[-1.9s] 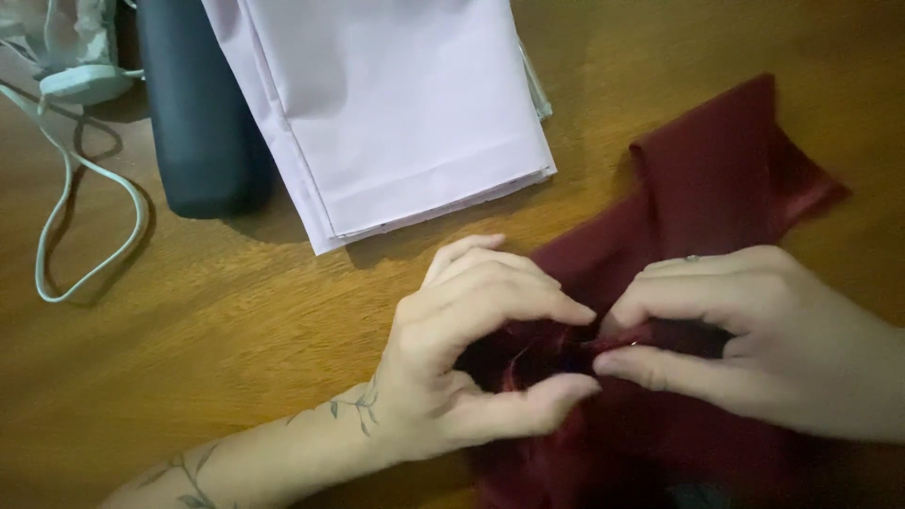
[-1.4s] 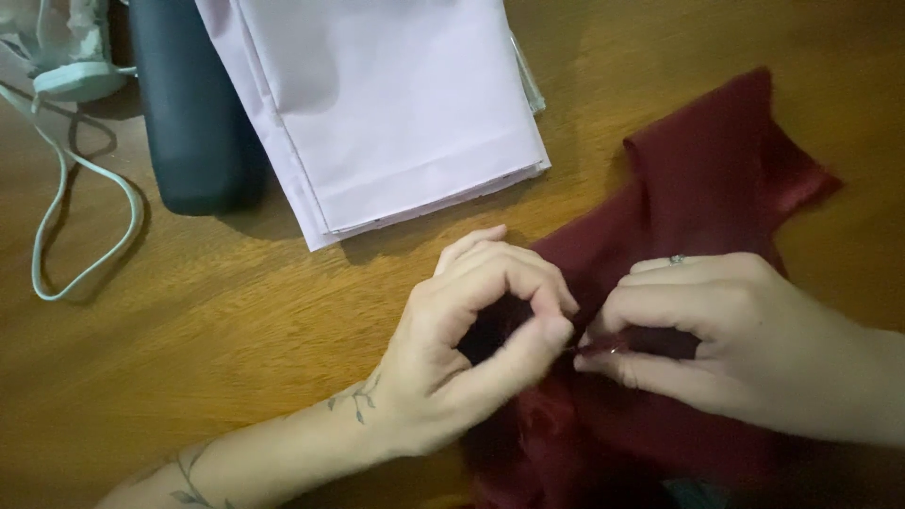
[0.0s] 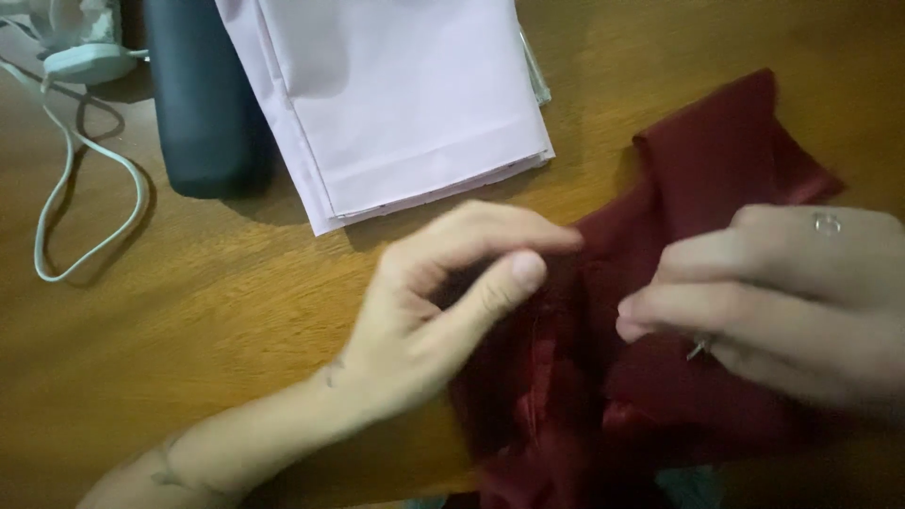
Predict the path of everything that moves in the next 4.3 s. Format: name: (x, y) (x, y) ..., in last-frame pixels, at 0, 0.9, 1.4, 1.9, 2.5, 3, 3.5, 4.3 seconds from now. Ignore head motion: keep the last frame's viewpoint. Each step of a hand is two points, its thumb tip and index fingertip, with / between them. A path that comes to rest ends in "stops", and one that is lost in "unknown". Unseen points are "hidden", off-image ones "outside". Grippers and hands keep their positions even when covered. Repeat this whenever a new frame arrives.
burgundy satin fabric: (651, 304) (654, 305) (668, 302) (712, 343) (713, 307) (717, 355) (724, 391) (678, 472)
green-handled seam ripper: (699, 348) (657, 321) hidden hidden (727, 418) hidden hidden hidden
left hand: (535, 265)/(569, 242) (566, 317)/(581, 283) (558, 296)/(569, 271) (575, 328)/(586, 302) (623, 365)/(623, 335) (602, 338)/(606, 313) (586, 340)/(609, 311) (582, 405)/(559, 341)
right hand: (696, 303)/(619, 309) (601, 310)/(599, 309) (733, 149)/(725, 197) unknown

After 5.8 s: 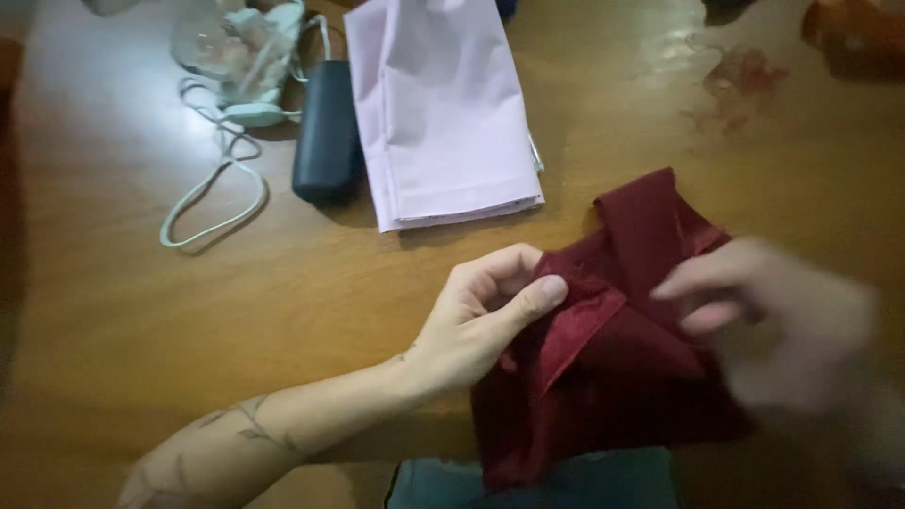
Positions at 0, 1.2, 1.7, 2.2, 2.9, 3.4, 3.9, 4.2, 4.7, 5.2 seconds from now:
burgundy satin fabric: (615, 339) (643, 348) (639, 311) (618, 302) (610, 301) stops
green-handled seam ripper: hidden hidden hidden hidden (639, 395) (614, 390) (619, 407) (636, 393) (623, 394) (621, 393)
left hand: (555, 287)/(556, 299) (557, 379)/(573, 362) (577, 393)/(559, 332) (575, 378)/(564, 349) (565, 378)/(558, 339) stops
right hand: (698, 318)/(670, 297) (654, 363)/(651, 364) (670, 365)/(664, 360) (655, 431)/(666, 478) (637, 416)/(658, 384) (618, 393)/(643, 391) (627, 408)/(648, 393) (627, 398)/(667, 396) (616, 403)/(645, 396) (612, 398)/(645, 398)

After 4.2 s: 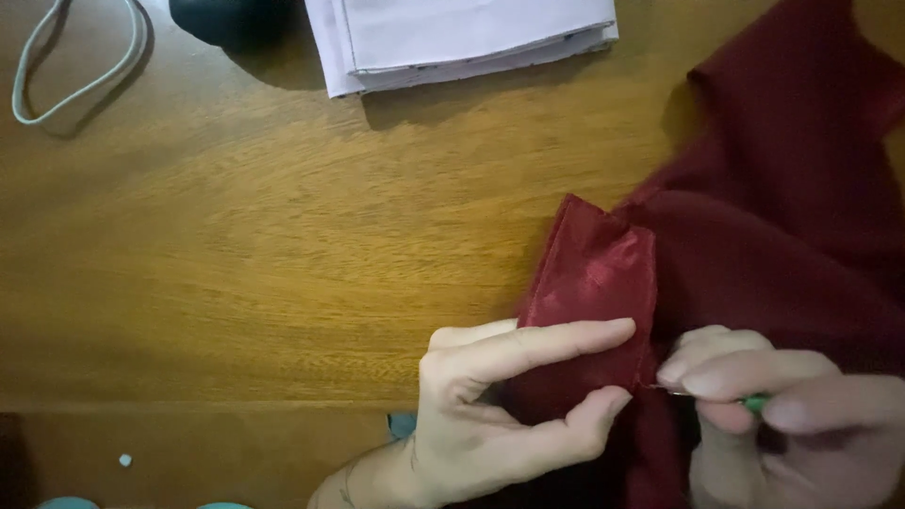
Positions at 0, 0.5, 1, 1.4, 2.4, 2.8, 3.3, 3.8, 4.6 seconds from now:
burgundy satin fabric: (728, 271) (724, 272) (723, 274) (724, 275) (721, 279) (731, 280) (784, 291) (814, 319) outside
green-handled seam ripper: (728, 399) (709, 402) (705, 399) (691, 406) (706, 402) (787, 401) (715, 397) (689, 387) outside
left hand: (627, 392)/(621, 324) (625, 385)/(616, 324) (628, 387)/(618, 325) (629, 385)/(619, 322) (613, 378)/(611, 313) (618, 385)/(616, 326) (621, 392)/(598, 376) (608, 384)/(556, 338) outside/(597, 262)
right hand: (712, 404)/(787, 416) (691, 407)/(753, 419) (687, 400)/(751, 420) (674, 412)/(728, 412) (680, 396)/(758, 427) (740, 402)/(821, 393) (633, 382)/(636, 394) (609, 409)/(632, 369) (814, 493)/(773, 434)

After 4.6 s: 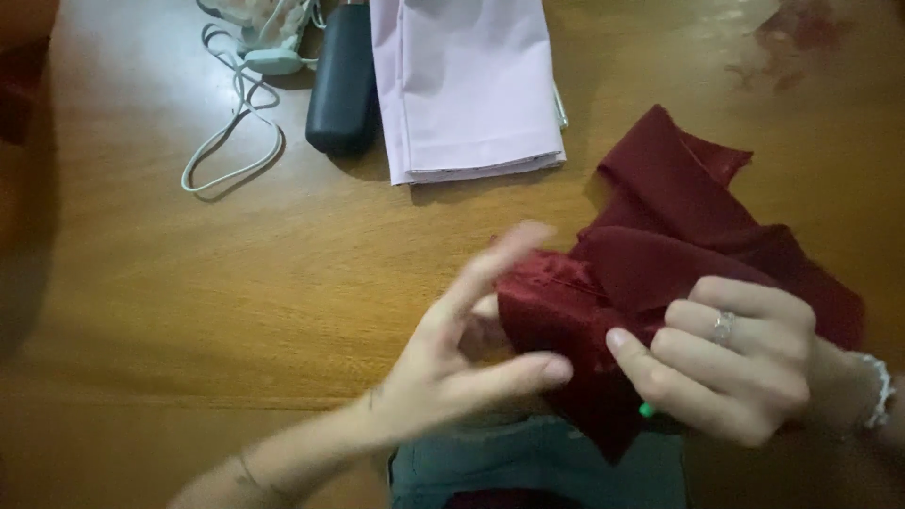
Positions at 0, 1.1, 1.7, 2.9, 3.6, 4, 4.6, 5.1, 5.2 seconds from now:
burgundy satin fabric: (665, 283) (609, 212) (622, 237) (589, 195) (579, 195) stops
green-handled seam ripper: (648, 409) (607, 291) (655, 356) (680, 325) (623, 351) (631, 374) (631, 371) (601, 334) (600, 327)
left hand: (555, 372)/(529, 245) (544, 266)/(558, 223) (546, 271)/(558, 228) (542, 257)/(551, 218) (536, 253)/(550, 223) stops
right hand: (624, 343)/(618, 333) (585, 274)/(570, 267) (609, 332)/(597, 307) (681, 366)/(670, 342) (650, 392)/(611, 340) (667, 419)/(610, 356) (669, 416)/(612, 348) (635, 374)/(603, 324) (631, 366)/(609, 320)

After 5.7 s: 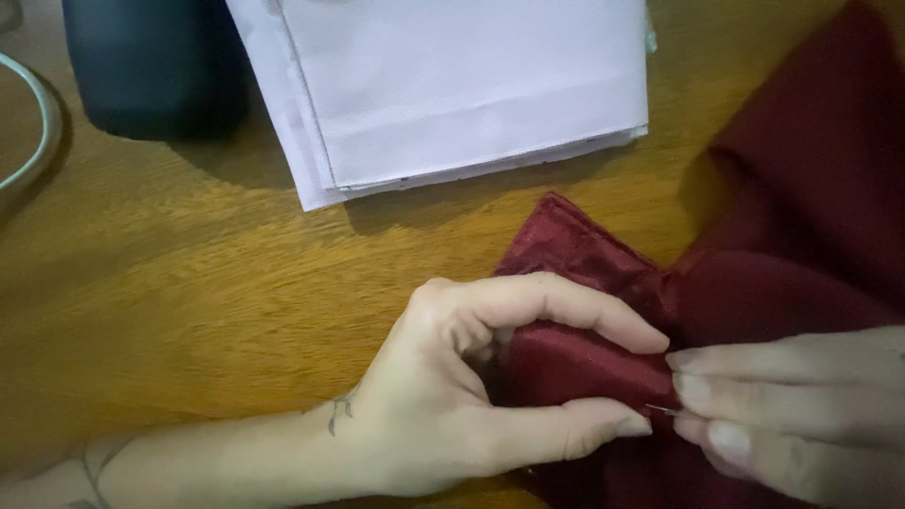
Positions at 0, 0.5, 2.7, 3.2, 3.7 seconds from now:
left hand: (631, 430)/(651, 341) (634, 419)/(647, 363) (631, 408)/(640, 374) (631, 409)/(644, 379) (629, 406)/(646, 382)
right hand: (708, 459)/(707, 432) (690, 389)/(669, 387) unknown

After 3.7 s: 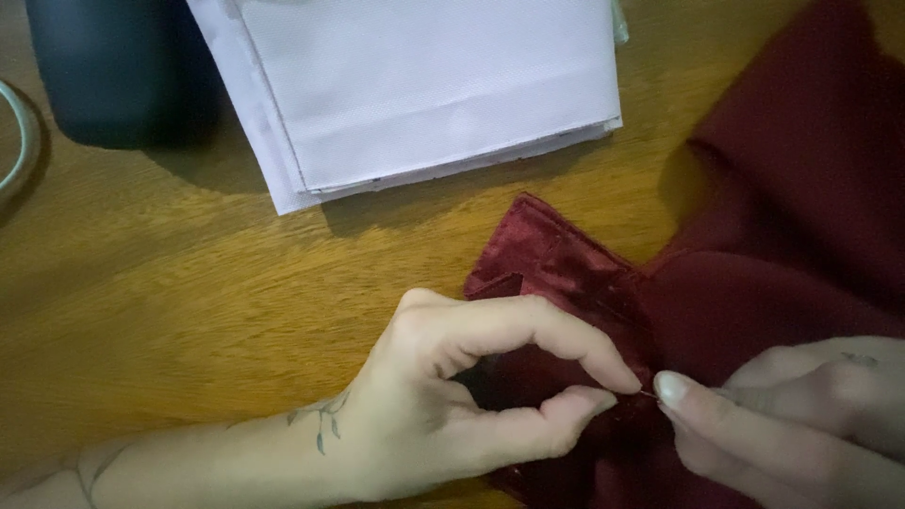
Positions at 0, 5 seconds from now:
right hand: (695, 402)/(659, 373) (709, 442)/(702, 496)

